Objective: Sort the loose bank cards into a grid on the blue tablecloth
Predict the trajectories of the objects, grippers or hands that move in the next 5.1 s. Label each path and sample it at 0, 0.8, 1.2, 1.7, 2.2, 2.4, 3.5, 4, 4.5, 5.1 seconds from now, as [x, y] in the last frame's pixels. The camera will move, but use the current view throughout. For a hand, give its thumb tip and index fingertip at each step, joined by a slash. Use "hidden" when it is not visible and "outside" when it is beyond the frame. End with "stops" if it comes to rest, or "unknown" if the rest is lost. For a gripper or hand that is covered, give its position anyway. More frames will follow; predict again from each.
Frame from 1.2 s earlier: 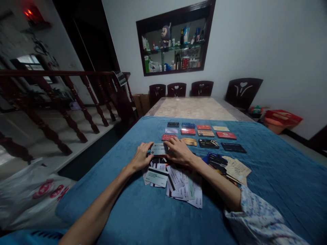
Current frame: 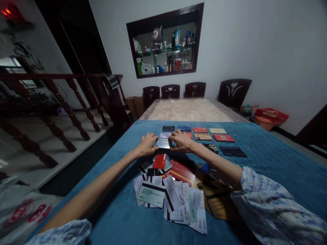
pale blue bank card: [163, 143] [166, 134] stops
left hand: [156, 148]/[159, 142] [161, 138]/[163, 136] [161, 139]/[163, 136] [160, 139]/[162, 139] [159, 138]/[161, 138] [157, 137]/[160, 135] [163, 160]/[159, 160] [163, 165]/[158, 166] [162, 165]/[158, 167] [156, 164]/[156, 166]
right hand: [171, 149]/[171, 145] [174, 139]/[173, 136] [173, 139]/[172, 136] [174, 138]/[172, 136] [173, 139]/[172, 136] [172, 137]/[171, 134] [167, 156]/[160, 153] [169, 158]/[162, 158] [170, 160]/[159, 159] [164, 156]/[160, 158]

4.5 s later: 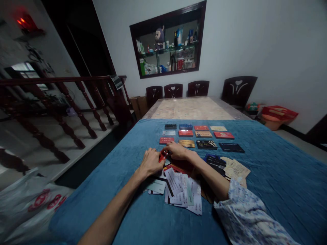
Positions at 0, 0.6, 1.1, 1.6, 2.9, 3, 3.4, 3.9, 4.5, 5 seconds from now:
red bank card with emblem: [162, 157] [160, 155] [159, 151] [158, 150] [158, 149] [159, 149] [157, 147] [158, 147] [170, 145] [187, 143]
left hand: [164, 159]/[160, 161] [159, 158]/[159, 160] [150, 155]/[155, 157] [147, 155]/[155, 151] [152, 155]/[156, 148] [152, 155]/[156, 148] [152, 153]/[156, 145] [155, 154]/[157, 144] [166, 153]/[169, 144] [181, 149]/[183, 143]
right hand: [171, 155]/[161, 154] [165, 151]/[162, 153] [163, 146]/[161, 149] [167, 145]/[164, 145] [168, 151]/[162, 145] [167, 151]/[162, 145] [168, 150]/[162, 143] [167, 149]/[163, 141] [179, 152]/[175, 143] [195, 149]/[192, 141]

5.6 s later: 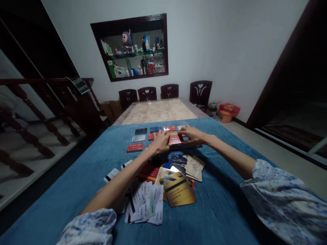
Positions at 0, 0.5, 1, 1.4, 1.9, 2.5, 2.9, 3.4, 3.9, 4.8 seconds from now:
red bank card with emblem: [175, 139] [185, 132] [188, 131] [188, 132] [188, 131] [186, 135] stops
left hand: [169, 146]/[170, 140] [179, 137]/[179, 135] [182, 135]/[182, 133] [182, 136]/[182, 135] [183, 138]/[184, 136] [178, 136]/[180, 134] [170, 141]/[174, 138] [156, 149]/[161, 148] [137, 158]/[140, 160] [140, 173]/[145, 172]
right hand: [181, 143]/[179, 138] [191, 137]/[190, 134] [194, 136]/[192, 132] [195, 136]/[190, 133] [194, 136]/[192, 136] [192, 135]/[189, 131] [191, 133]/[189, 131] [178, 137]/[178, 139] [160, 149]/[159, 150] [154, 169]/[152, 168]

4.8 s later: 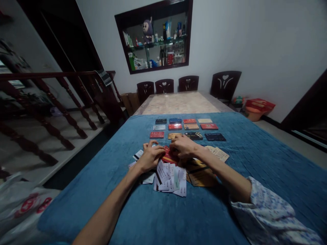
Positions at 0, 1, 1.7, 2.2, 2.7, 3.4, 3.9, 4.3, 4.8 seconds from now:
red bank card with gold lettering: [169, 156] [170, 152] [171, 150] [171, 146] [169, 145] [165, 141] [163, 143] [160, 138] [158, 133]
left hand: [163, 155]/[167, 154] [167, 157]/[168, 156] [161, 149]/[167, 146] [159, 151]/[166, 142] [159, 149]/[165, 139] [157, 146]/[160, 136] [156, 149]/[160, 139] [152, 143]/[157, 136] [151, 137]/[156, 133]
right hand: [175, 154]/[173, 152] [179, 158]/[176, 152] [180, 148]/[175, 149] [178, 145]/[170, 141] [176, 144]/[168, 138] [169, 147]/[166, 135] [170, 148]/[168, 139] [166, 143]/[166, 137] [164, 137]/[164, 135]

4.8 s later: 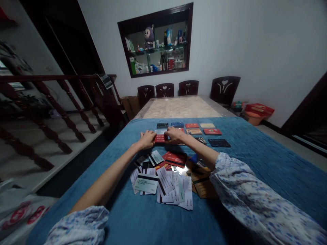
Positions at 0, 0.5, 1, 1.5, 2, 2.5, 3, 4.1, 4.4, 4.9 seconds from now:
left hand: [152, 142]/[158, 137] [153, 142]/[157, 140] [152, 144]/[156, 142] [152, 145]/[157, 139] [147, 148]/[153, 141] [146, 156]/[156, 151] [142, 163]/[159, 155] [142, 160]/[153, 155] [142, 156]/[151, 153] [143, 155]/[150, 152]
right hand: [166, 142]/[166, 140] [165, 143]/[166, 140] [165, 143]/[165, 139] [165, 145]/[165, 140] [166, 142]/[165, 138] [163, 155]/[159, 148] [159, 169]/[157, 160] [160, 158]/[154, 157] [162, 153]/[155, 152] [162, 153]/[156, 147]

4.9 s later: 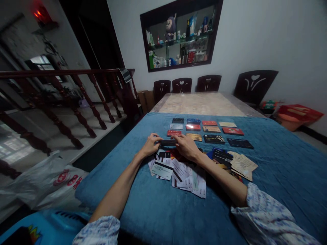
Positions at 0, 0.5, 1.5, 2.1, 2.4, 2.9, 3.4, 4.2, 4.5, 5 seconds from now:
pale blue bank card: [169, 143] [168, 144] [169, 140] [170, 140] [170, 141] [172, 138] [175, 131] [176, 125] stops
left hand: [158, 144]/[165, 142] [160, 145]/[167, 141] [162, 143]/[165, 136] [164, 146]/[166, 137] [165, 146]/[167, 137] [166, 143]/[170, 135] [168, 136]/[172, 130] [171, 128]/[173, 125] [171, 128]/[173, 125] [170, 129]/[173, 128]
right hand: [177, 144]/[171, 138] [177, 143]/[173, 141] [178, 142]/[173, 134] [178, 142]/[176, 136] [179, 145]/[177, 138] [180, 142]/[179, 136] [182, 135]/[181, 131] [182, 128]/[182, 126] stops

